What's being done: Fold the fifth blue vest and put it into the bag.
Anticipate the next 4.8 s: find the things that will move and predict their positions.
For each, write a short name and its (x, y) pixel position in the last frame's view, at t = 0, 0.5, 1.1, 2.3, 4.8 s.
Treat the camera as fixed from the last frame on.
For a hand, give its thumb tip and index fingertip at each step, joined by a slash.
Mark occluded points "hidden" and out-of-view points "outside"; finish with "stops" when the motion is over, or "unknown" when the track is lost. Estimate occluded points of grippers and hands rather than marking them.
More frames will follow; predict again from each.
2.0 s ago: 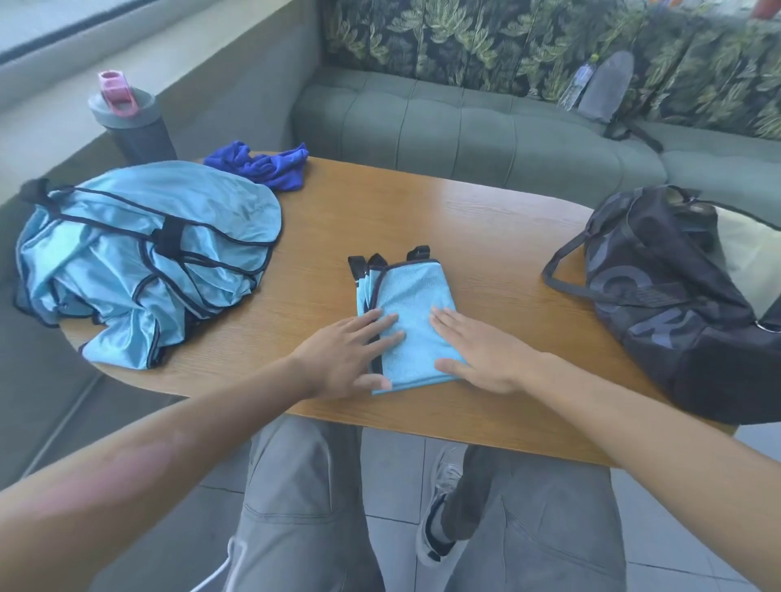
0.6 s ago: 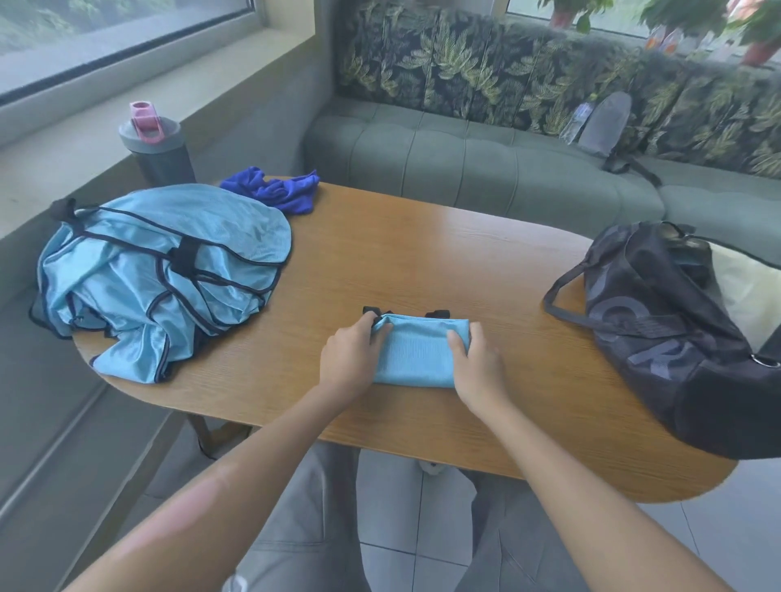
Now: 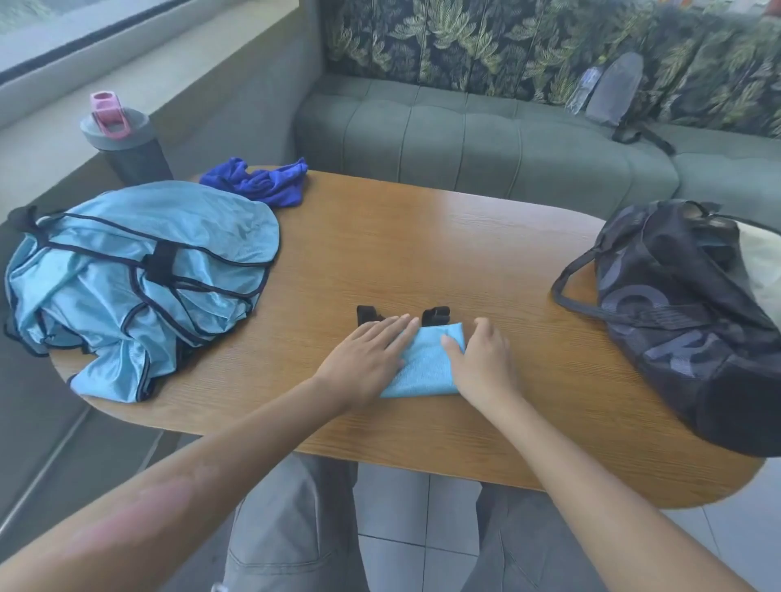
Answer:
light blue vest with black trim: (417, 360) (411, 379) (447, 371) (684, 312) hidden
left hand: (401, 356)/(411, 318) (412, 378)/(404, 348) (450, 376)/(448, 358) (665, 312)/(652, 308) (683, 194)/(725, 191)
right hand: (448, 336)/(478, 324) (439, 352)/(442, 344) (484, 358)/(497, 346) (710, 308)/(681, 307) unknown

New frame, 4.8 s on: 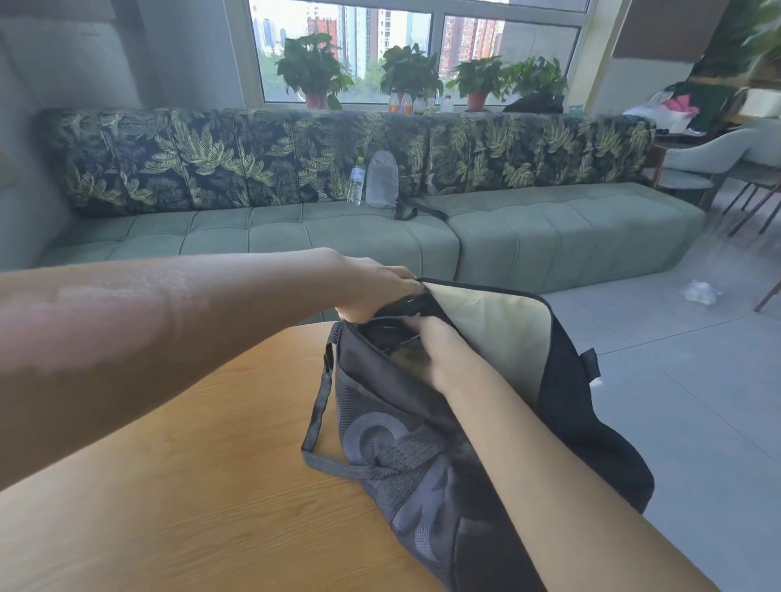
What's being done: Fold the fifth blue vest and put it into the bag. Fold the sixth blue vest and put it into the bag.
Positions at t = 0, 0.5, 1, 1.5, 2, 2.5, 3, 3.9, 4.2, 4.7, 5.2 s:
light blue vest with black trim: outside outside outside outside outside outside outside outside outside outside (104, 452)

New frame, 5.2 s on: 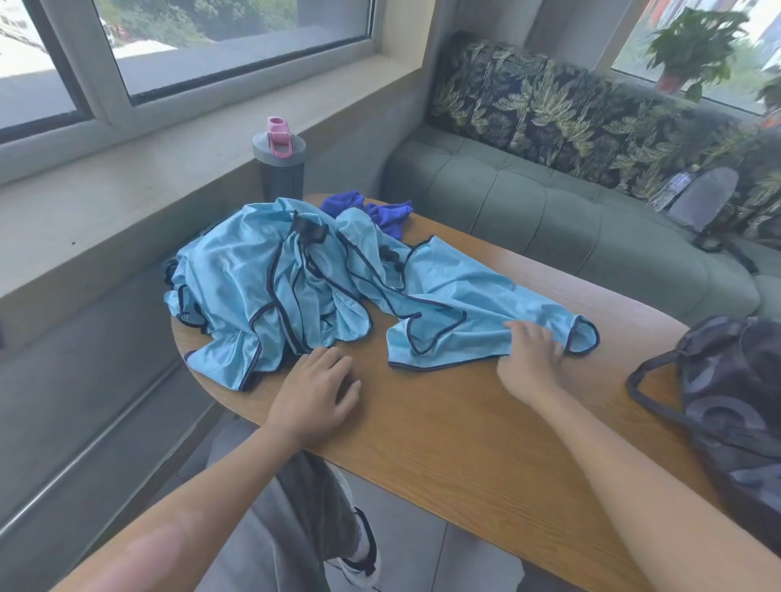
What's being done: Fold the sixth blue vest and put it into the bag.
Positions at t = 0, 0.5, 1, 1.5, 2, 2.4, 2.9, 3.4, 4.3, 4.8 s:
light blue vest with black trim: (445, 299) (448, 302) (470, 333) (477, 344) (482, 341) (480, 361) (494, 388) (531, 467) (568, 537) (595, 573)
left hand: (357, 381)/(344, 383) (351, 379)/(342, 379) (390, 297)/(381, 297) (383, 326)/(361, 336) (401, 340)/(392, 365) (385, 427)/(364, 453) (394, 518)/(446, 525) outside/(602, 535) unknown
right hand: (513, 358)/(510, 325) (425, 386)/(419, 368) (569, 465)/(551, 462) (612, 471)/(634, 472) (625, 438)/(604, 431) (656, 508)/(605, 479) outside/(694, 544) unknown

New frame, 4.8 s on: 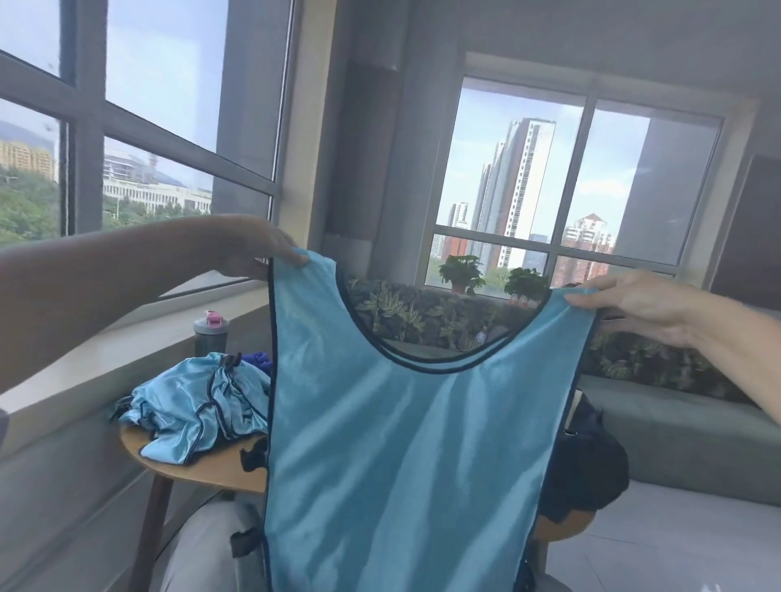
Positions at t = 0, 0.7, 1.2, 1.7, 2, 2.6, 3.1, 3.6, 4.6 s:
light blue vest with black trim: (412, 470) (413, 492) (402, 492) (385, 488) (384, 472) (380, 517) (378, 520) (377, 491) (378, 465)
right hand: (566, 302)/(560, 304) (559, 303)/(563, 305) (552, 333)/(533, 318) (508, 369)/(492, 356) (478, 380)/(469, 373) (450, 427)/(441, 421) (419, 425)/(423, 416) (408, 400)/(411, 393) (418, 389)/(414, 397)

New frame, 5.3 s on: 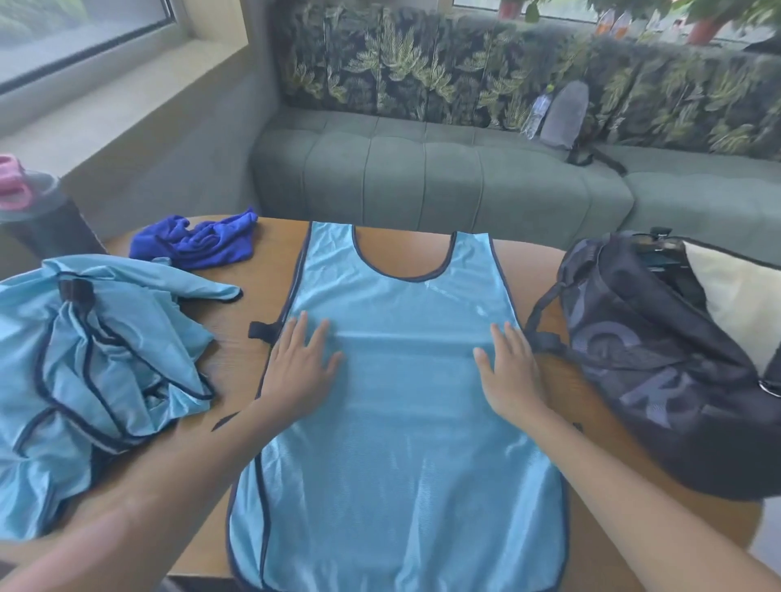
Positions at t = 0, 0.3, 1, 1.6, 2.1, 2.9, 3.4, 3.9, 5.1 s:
light blue vest with black trim: (403, 409) (403, 410) (404, 404) (405, 408) (406, 411) (404, 397) (416, 428) (402, 478) (397, 388)
left hand: (338, 352)/(322, 319) (321, 401)/(312, 363) (271, 479)/(211, 472) (273, 538)/(230, 503) (218, 544)/(202, 531) (221, 493)/(216, 510) (166, 450)/(164, 484) (159, 460)/(146, 493) (290, 285)/(281, 295)
right hand: (479, 349)/(497, 326) (471, 419)/(485, 384) (517, 477)/(554, 486) (556, 517)/(536, 478) (587, 537)/(589, 525) (602, 490)/(594, 479) (679, 443)/(650, 432) (653, 465)/(639, 463) (501, 297)/(505, 307)

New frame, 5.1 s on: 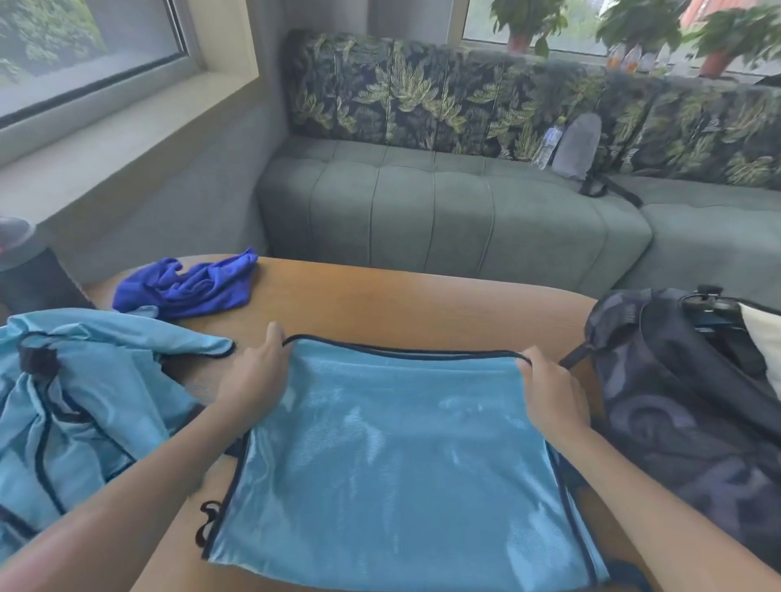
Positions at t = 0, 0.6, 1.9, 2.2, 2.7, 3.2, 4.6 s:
light blue vest with black trim: (405, 458) (401, 454) (401, 466) (401, 537) (396, 489) (392, 487) outside
left hand: (287, 340)/(276, 351) (294, 346)/(291, 335) (206, 517)/(223, 519) outside (203, 497)/(245, 486) outside outside
right hand: (525, 357)/(529, 367) (514, 360)/(505, 354) (583, 560)/(567, 554) outside outside/(548, 559) (525, 407)/(513, 401) outside

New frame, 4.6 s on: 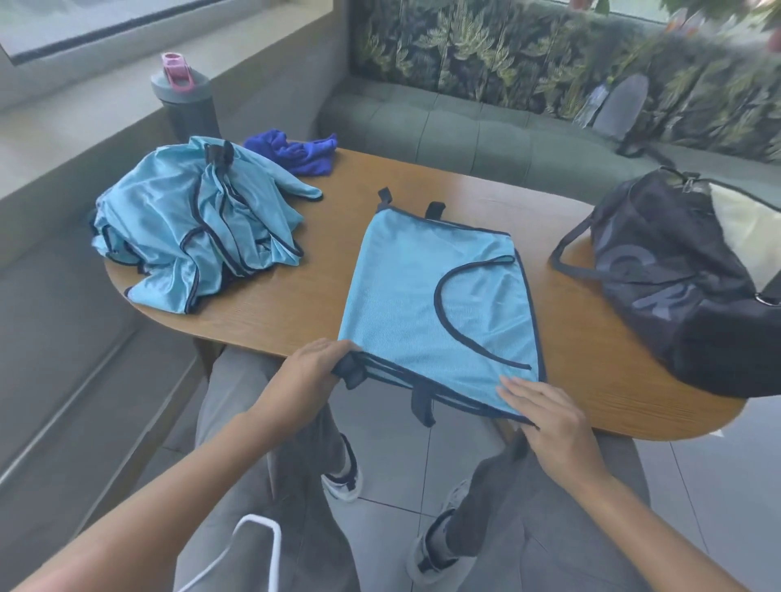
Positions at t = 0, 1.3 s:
light blue vest with black trim: (442, 308) (432, 331)
left hand: (333, 370)/(356, 362) (357, 262)/(348, 264)
right hand: (530, 424)/(503, 386) (501, 286)/(508, 300)

